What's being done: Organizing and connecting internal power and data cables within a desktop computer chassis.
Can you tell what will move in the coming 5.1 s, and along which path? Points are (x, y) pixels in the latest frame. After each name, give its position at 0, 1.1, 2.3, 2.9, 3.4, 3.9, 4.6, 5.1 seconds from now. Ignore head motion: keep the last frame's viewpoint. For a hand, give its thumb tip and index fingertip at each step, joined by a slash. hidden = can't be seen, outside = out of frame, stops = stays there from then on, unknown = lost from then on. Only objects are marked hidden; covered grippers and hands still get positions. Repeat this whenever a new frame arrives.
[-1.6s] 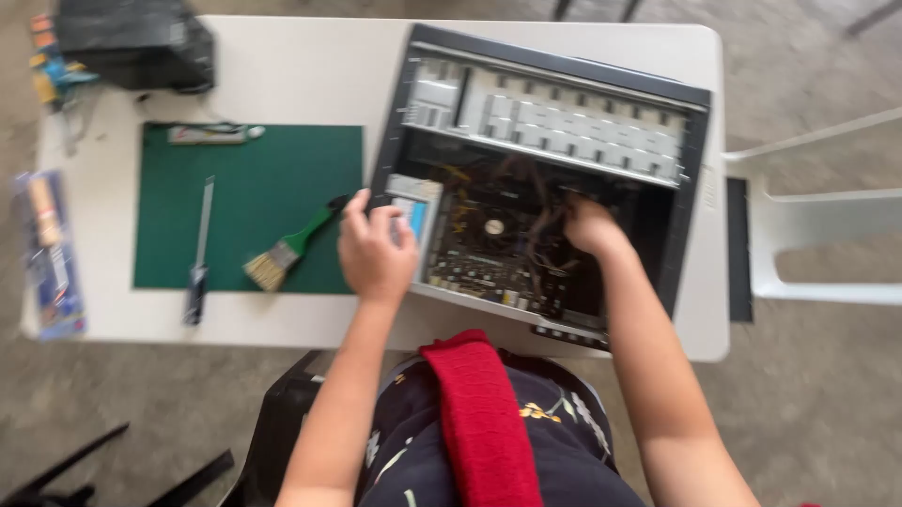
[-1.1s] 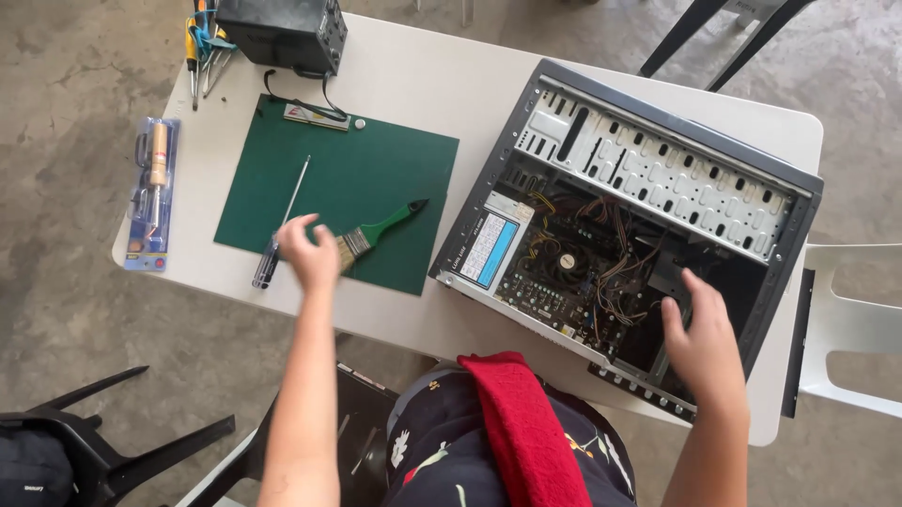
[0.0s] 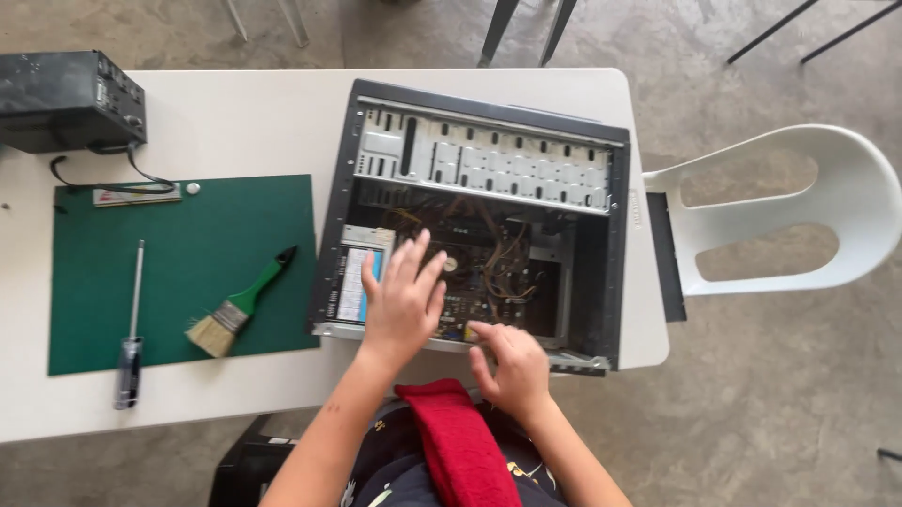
bundle of power cables with black connectors: (505, 265) (505, 265) (497, 251) (503, 243) (504, 240) (529, 243) (530, 240) (528, 227)
left hand: (442, 284)/(446, 255) (498, 328)/(488, 312) (496, 248)/(497, 239) (493, 248)/(488, 242) (486, 255)/(485, 248) (494, 246)/(494, 240) (502, 240)/(509, 222) (496, 241)/(497, 226)
right hand: (471, 350)/(468, 327) (618, 328)/(591, 319) (616, 327)/(596, 323) (527, 263)/(513, 254) (514, 233)/(518, 213) (548, 269)/(552, 260) (540, 276)/(547, 267) (568, 230)/(567, 229)

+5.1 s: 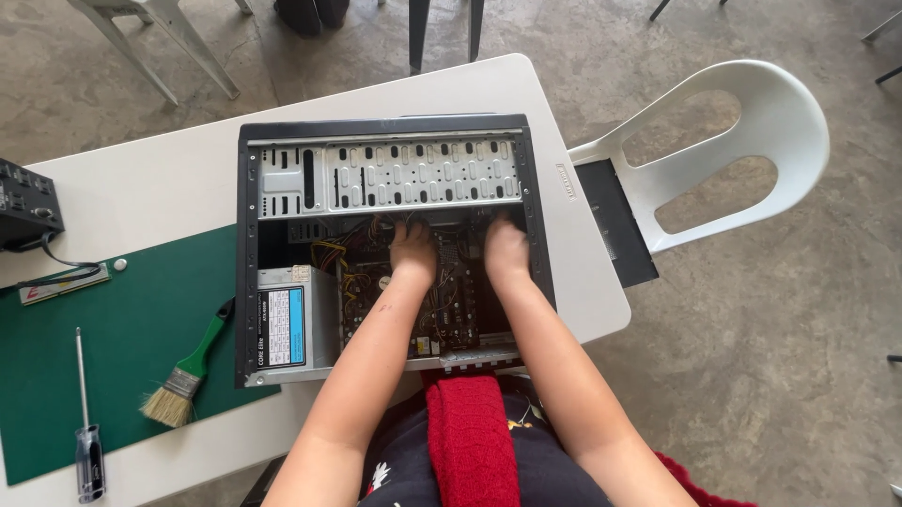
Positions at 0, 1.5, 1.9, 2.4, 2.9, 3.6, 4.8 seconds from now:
bundle of power cables with black connectors: (459, 234) (449, 244) (441, 248) (442, 251) (443, 255) (446, 259) (463, 247)
left hand: (428, 254)/(429, 238) (434, 246)/(437, 246) (434, 250)/(432, 251) (440, 263)/(442, 253) (445, 263)/(448, 255) (445, 270)/(443, 257) (453, 249)/(442, 232)
right hand: (503, 228)/(503, 227) (471, 236)/(471, 236) (446, 248)/(449, 240) (448, 243)/(462, 227) (455, 269)/(453, 273) (455, 265)/(459, 263) (483, 245)/(477, 249)

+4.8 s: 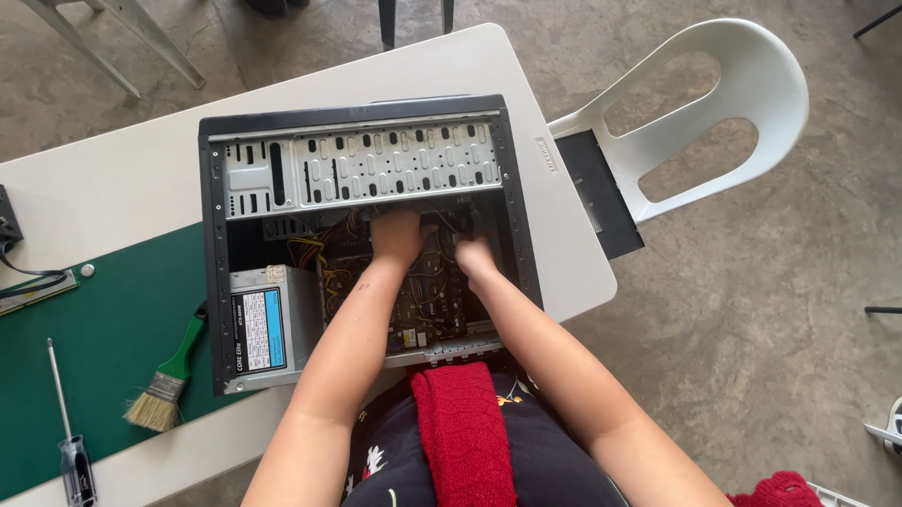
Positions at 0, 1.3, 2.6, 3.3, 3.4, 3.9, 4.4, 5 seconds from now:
bundle of power cables with black connectors: (444, 228) (451, 228) (450, 225) (455, 220) (454, 219) (466, 222) (477, 206) (480, 210)
left hand: (434, 230)/(421, 214) (438, 230)/(429, 215) (440, 230)/(432, 215) (443, 228)/(433, 214) (446, 233)/(432, 226) (453, 226)/(436, 215) (496, 205)/(472, 209) (491, 207)/(471, 213)
right hand: (465, 224)/(459, 228) (480, 234)/(484, 225) (483, 230)/(469, 230) (478, 228)/(477, 226) (474, 232)/(477, 233) (479, 226)/(477, 230) (470, 220)/(471, 224) (464, 217)/(470, 222)

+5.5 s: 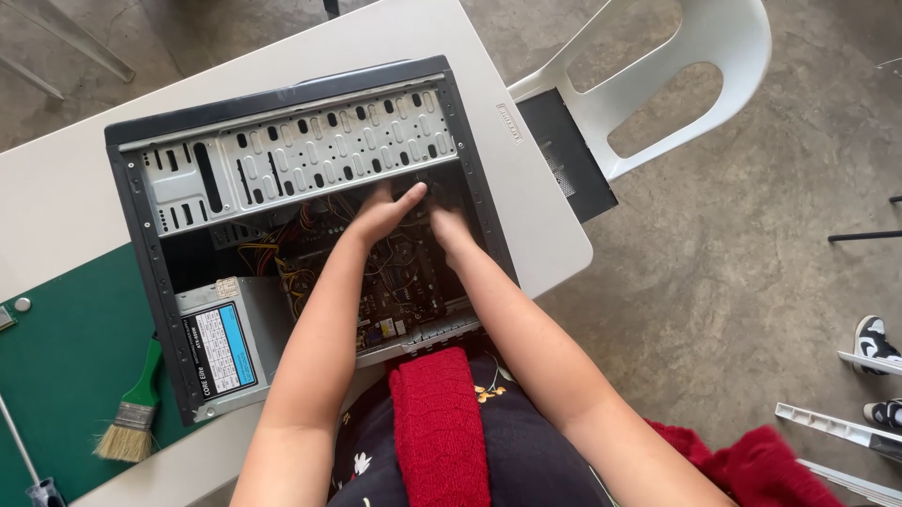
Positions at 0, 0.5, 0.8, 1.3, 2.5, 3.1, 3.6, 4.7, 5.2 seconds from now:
left hand: (423, 188)/(390, 179) (384, 192)/(423, 173) (440, 170)/(412, 177) (426, 177)/(406, 185) (439, 175)/(405, 175) (442, 170)/(405, 171) stops
right hand: (420, 192)/(426, 204) (429, 197)/(415, 209) (425, 194)/(411, 209) (424, 194)/(405, 203) (417, 196)/(425, 194) (428, 199)/(440, 201) (425, 200)/(432, 197) stops

